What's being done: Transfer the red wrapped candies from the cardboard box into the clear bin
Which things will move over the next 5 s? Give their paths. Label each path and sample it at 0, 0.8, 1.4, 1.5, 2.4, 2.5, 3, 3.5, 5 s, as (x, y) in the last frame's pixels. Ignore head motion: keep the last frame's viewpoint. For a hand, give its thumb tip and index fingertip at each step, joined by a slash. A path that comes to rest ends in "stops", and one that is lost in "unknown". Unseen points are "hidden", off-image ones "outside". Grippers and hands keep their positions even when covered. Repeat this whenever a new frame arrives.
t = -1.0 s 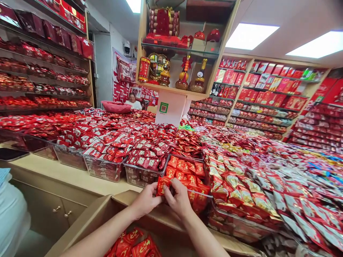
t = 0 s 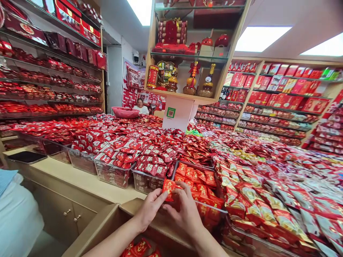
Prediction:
red wrapped candy with gold lettering: (169, 190) (180, 181) stops
red wrapped candy with gold lettering: hidden hidden hidden hidden outside outside (188, 254) (201, 202) hidden
left hand: (169, 191)/(174, 193) (169, 194)/(172, 204) (176, 208)/(177, 212) (177, 213)/(178, 216) outside outside (183, 251)/(180, 229) (165, 218)/(168, 211) (158, 220)/(163, 222)
right hand: (171, 203)/(172, 194) (196, 173)/(196, 169) unknown

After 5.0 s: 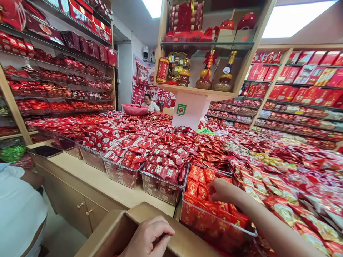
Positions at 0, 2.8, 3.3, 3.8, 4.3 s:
red wrapped candy with gold lettering: hidden outside outside (211, 237) (214, 183)
left hand: (169, 235)/(174, 238) outside unknown

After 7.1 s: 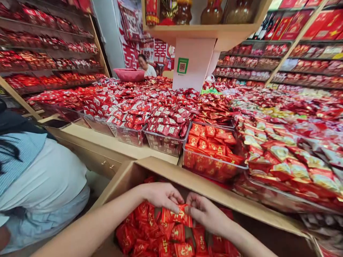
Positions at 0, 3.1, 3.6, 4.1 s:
left hand: (182, 217)/(186, 213) (214, 170)/(217, 172) unknown

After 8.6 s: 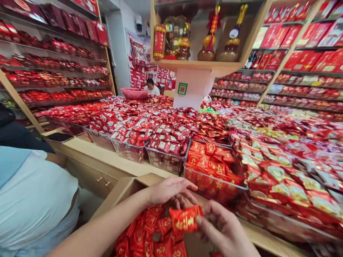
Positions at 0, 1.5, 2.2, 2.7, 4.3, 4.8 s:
left hand: (190, 188)/(197, 192) (208, 160)/(214, 156) (206, 162)/(209, 163) (211, 165)/(213, 163) (203, 161)/(202, 159) (202, 164)/(205, 162)

